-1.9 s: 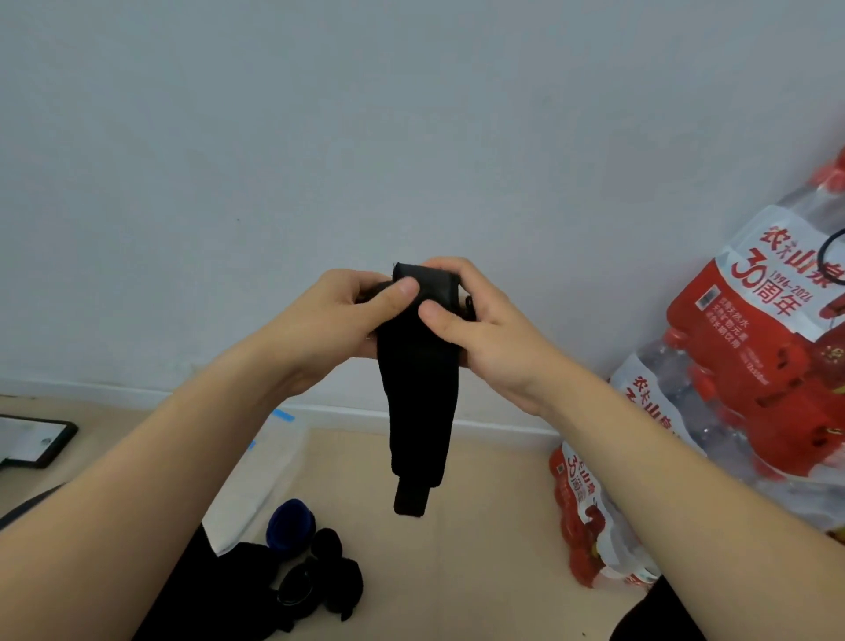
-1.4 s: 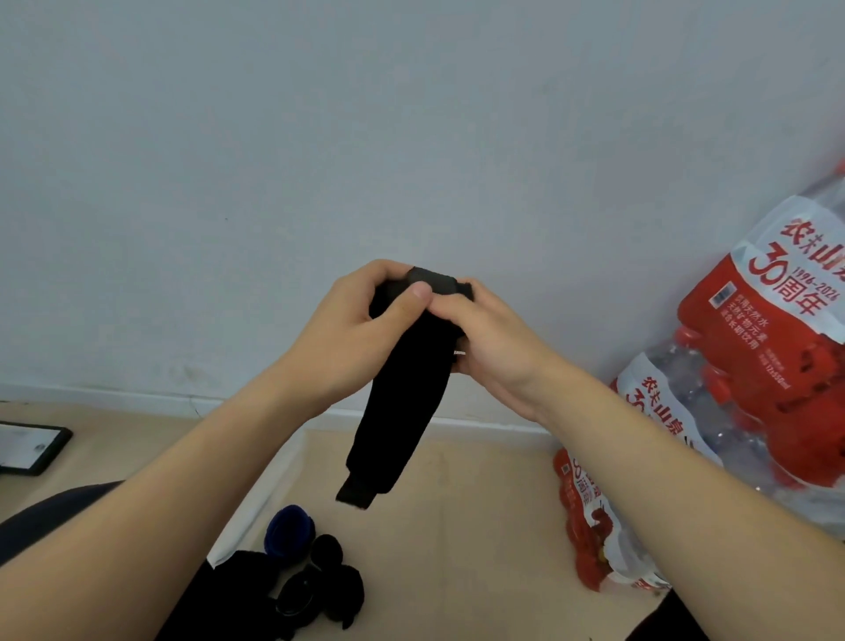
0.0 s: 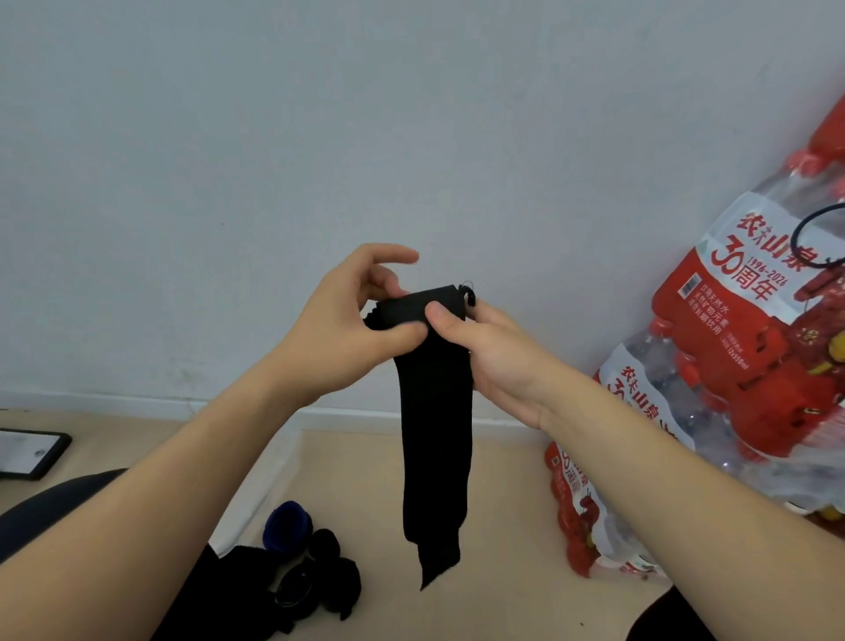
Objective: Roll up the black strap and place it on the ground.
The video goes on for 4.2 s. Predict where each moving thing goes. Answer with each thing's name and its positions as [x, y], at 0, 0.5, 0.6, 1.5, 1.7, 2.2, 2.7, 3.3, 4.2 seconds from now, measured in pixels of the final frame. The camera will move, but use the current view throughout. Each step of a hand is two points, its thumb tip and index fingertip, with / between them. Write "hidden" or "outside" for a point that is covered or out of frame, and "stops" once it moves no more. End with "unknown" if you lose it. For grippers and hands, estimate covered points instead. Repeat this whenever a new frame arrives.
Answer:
black strap with white logo: [430, 363] [436, 373] [439, 373] [448, 308] [442, 322] [445, 329] [434, 309] [438, 329] [437, 380]
left hand: [417, 322]/[417, 268] [407, 308]/[410, 293] [400, 315]/[407, 293] [429, 329]/[429, 302] [426, 337]/[426, 293] [409, 351]/[430, 299] [424, 317]/[431, 302] [443, 330]/[437, 327] [429, 375]/[433, 361]
right hand: [428, 309]/[417, 309] [424, 349]/[437, 316] [430, 353]/[446, 313] [497, 294]/[456, 290] [456, 303]/[446, 305] [459, 302]/[440, 305] [446, 312]/[427, 300] [448, 310]/[433, 292] [437, 350]/[461, 350]

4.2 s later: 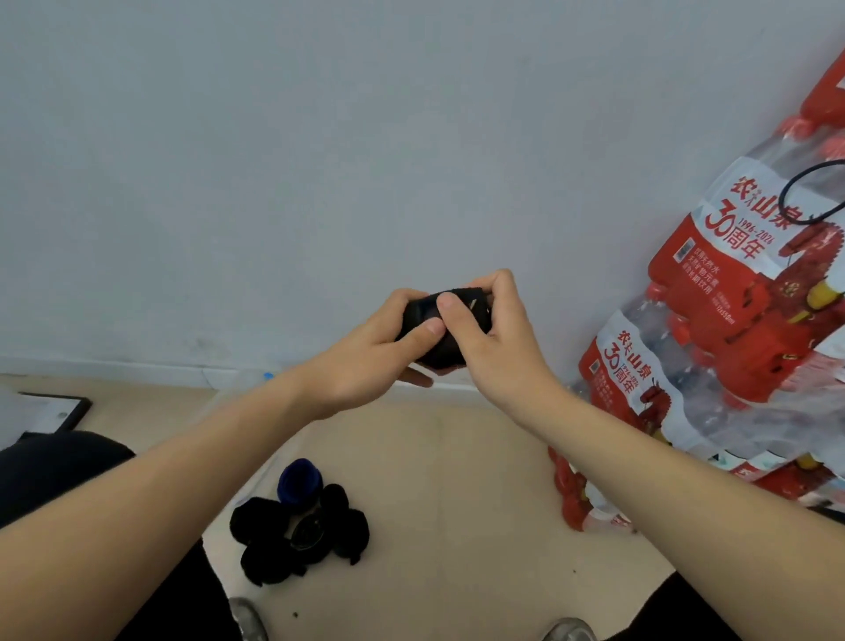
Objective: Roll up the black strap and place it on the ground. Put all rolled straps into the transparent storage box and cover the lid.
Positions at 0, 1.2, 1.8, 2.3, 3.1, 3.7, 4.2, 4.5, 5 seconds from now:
black strap with white logo: [445, 326] [363, 496] stops
transparent storage box with blue latches: hidden [242, 441] [315, 402] [448, 510] [444, 574] [450, 578] stops
transparent lid with blue handle: hidden [240, 431] [325, 383] [451, 486] [443, 550] [452, 551] [467, 485] [452, 494] [455, 493]
left hand: [437, 324]/[440, 314] [217, 475]/[218, 488] [257, 412]/[249, 418] [382, 514]/[382, 521] [360, 589]/[373, 586] [362, 618]/[373, 590] [361, 568]/[360, 586] [338, 550]/[341, 522] [344, 553]/[341, 510]
right hand: [444, 302]/[466, 302] [374, 518]/[368, 478] [402, 417]/[416, 395] [521, 475]/[524, 510] [438, 640]/[443, 605] [430, 635]/[432, 590] [456, 489]/[451, 471] [434, 499]/[430, 485] [438, 524]/[434, 502]

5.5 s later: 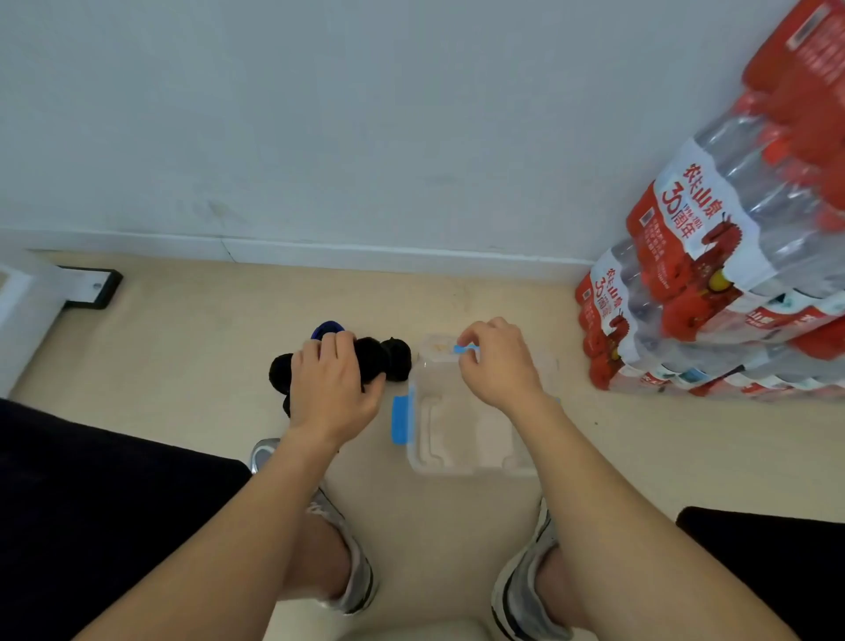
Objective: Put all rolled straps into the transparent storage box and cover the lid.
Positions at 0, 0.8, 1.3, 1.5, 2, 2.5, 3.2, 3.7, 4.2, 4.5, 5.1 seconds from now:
black strap with white logo: [396, 358] [396, 358] [396, 358] [402, 358] [388, 347] [444, 394] [435, 402] stops
rolled black strap with tab: [367, 359] [436, 432] [435, 445] stops
rolled black strap with gray edging: [340, 384] [340, 384] [340, 384] [340, 384] [340, 384] [340, 384] [340, 384] [351, 390] [432, 366] [500, 432] [463, 447]
left hand: [378, 377]/[347, 354] [426, 476]/[402, 392] [382, 377]/[384, 364] [395, 352]/[392, 338] [378, 322]/[378, 331] [449, 361]/[439, 368] [411, 425]/[405, 415] [352, 402]/[340, 377] [448, 379]/[423, 354] [452, 463]/[437, 394] [394, 387]/[392, 384]
right hand: [468, 352]/[462, 344] [431, 451]/[431, 420] [433, 410]/[439, 427] [458, 419]/[457, 424] [459, 424]/[459, 406] [433, 430]/[428, 396] [429, 396]/[440, 397] [442, 384]/[441, 404] [440, 352]/[424, 381] [470, 421]/[481, 419] [450, 432]/[466, 428]

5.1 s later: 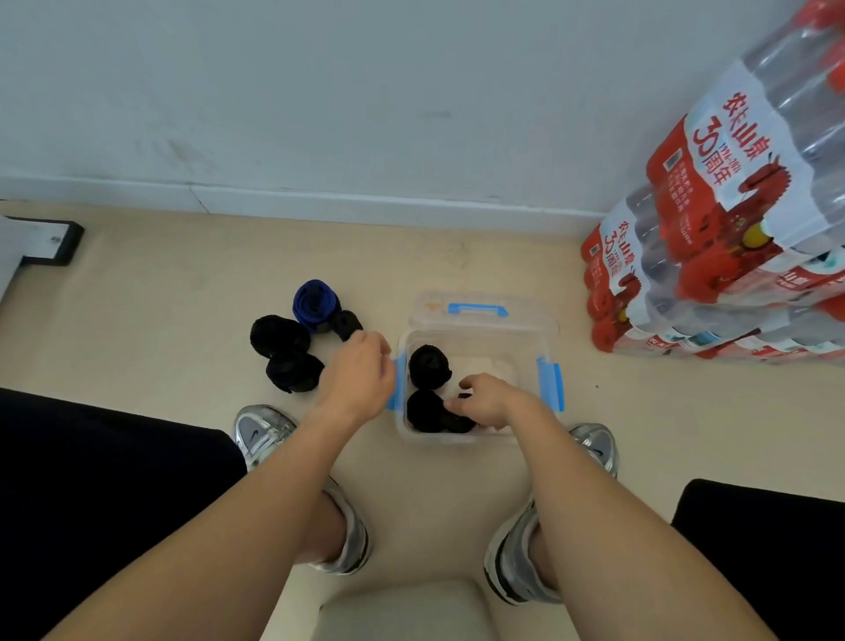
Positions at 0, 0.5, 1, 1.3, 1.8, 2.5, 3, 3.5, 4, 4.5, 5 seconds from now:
small rolled black strap: [346, 324] [352, 326] [373, 305] [457, 357] [463, 377] [460, 379] [457, 386] stops
rolled black strap with short tab: [293, 370] [293, 370] [293, 370] [293, 370] [293, 370] [286, 367] [314, 380] [429, 361] [483, 372] [463, 360] [463, 356]
left hand: [385, 352]/[382, 349] [337, 351]/[353, 331] [351, 301]/[345, 311] [443, 360]/[434, 365] [436, 453]/[423, 348] [322, 377]/[306, 349] [316, 403]/[313, 372] [450, 356]/[412, 344] [446, 457]/[445, 370] [456, 430]/[403, 328] [291, 363]/[272, 322]
right hand: [445, 398]/[462, 393] [474, 368]/[470, 379] [464, 351]/[462, 359] [467, 332]/[449, 351] [454, 388]/[454, 370] [459, 366]/[470, 390] [501, 368]/[496, 388] [420, 393]/[432, 335] [486, 400]/[489, 359] [469, 363]/[474, 368] [462, 365]/[475, 383]

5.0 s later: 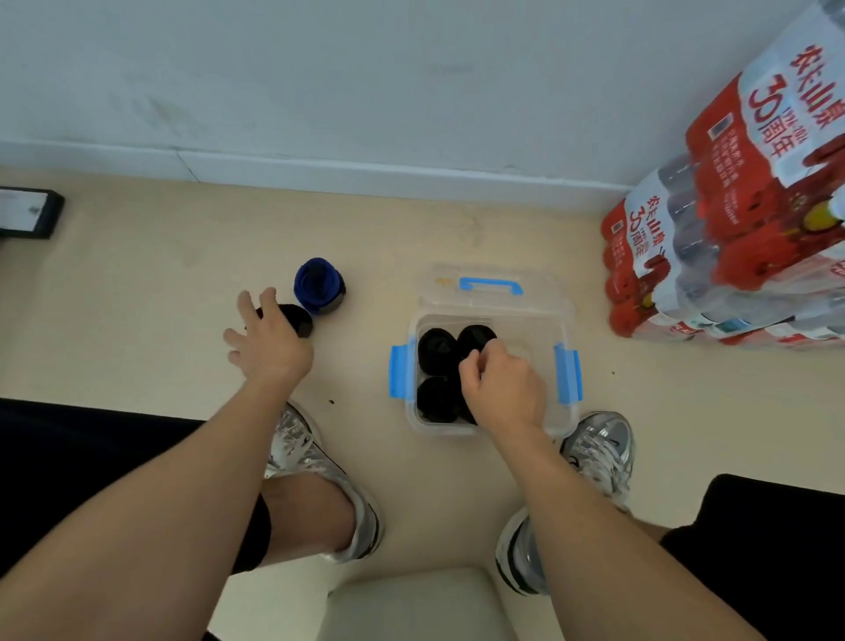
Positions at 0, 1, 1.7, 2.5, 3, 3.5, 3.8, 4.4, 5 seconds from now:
thick rolled black strap: [287, 321] [533, 348] [527, 402] [530, 406] stops
rolled blue strap: [319, 286] [319, 286] [319, 286] [335, 295] [483, 331] [557, 368] [547, 357] [548, 361] [547, 352]
left hand: [294, 347]/[272, 303] [493, 381]/[473, 369] [481, 411]/[465, 403] [345, 318]/[325, 286] [498, 353]/[476, 293] [480, 427]/[481, 370] [492, 441]/[491, 370] [505, 447]/[516, 383] [502, 439]/[509, 380]
right hand: [476, 352]/[489, 371] [516, 380]/[533, 347] [535, 385]/[525, 378] [435, 322]/[438, 335] [467, 363]/[471, 284] [534, 388]/[552, 333] [526, 378]/[544, 329] [524, 383]/[535, 333] [528, 360]/[531, 357]

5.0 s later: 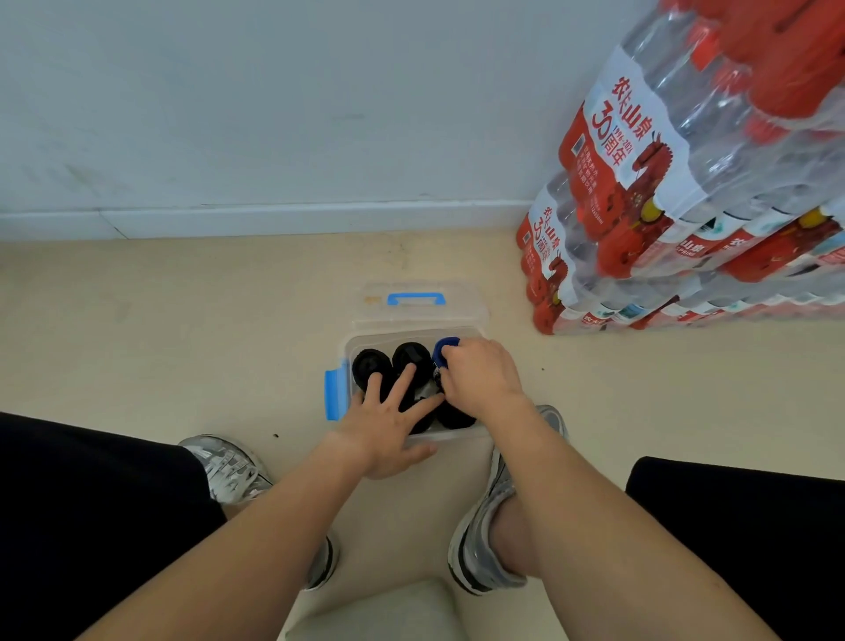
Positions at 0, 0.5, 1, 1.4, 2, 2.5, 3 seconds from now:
black strap with white logo: [372, 367] [372, 367] [372, 367] [372, 367] [372, 367] [372, 367] [344, 299]
rolled black strap with tab: [376, 417] [376, 417] [376, 417] [376, 417] [376, 417] [376, 417] [347, 346]
rolled black strap with gray edging: [421, 418] [421, 418] [421, 418] [421, 418] [421, 418] [421, 418] [388, 345]
rolled black strap with short tab: [412, 362] [412, 362] [412, 362] [412, 362] [412, 362] [412, 362] [386, 300]
thick rolled black strap: [454, 411] [454, 411] [454, 411] [454, 411] [454, 411] [454, 411] [423, 341]
rolled blue strap: [448, 353] [443, 364] [445, 369] [445, 369] [445, 369] [445, 369] [410, 288]
transparent storage box with blue latches: [416, 387] [416, 387] [416, 387] [416, 387] [416, 387] [417, 391] [390, 326]
transparent lid with blue handle: [416, 304] [416, 304] [395, 312] [390, 384] [412, 404] [409, 385] [363, 291]
left hand: [436, 445]/[439, 388] [376, 412]/[375, 395] [347, 384]/[342, 397] [348, 354]/[336, 383] [365, 405]/[314, 392] [364, 405]/[334, 400] [339, 329]/[320, 312]
right hand: [453, 367]/[457, 363] [440, 369]/[450, 368] [428, 326]/[412, 312] [422, 398]/[415, 384] [490, 366]/[520, 365] [484, 394]/[502, 383] [445, 346]/[459, 329]

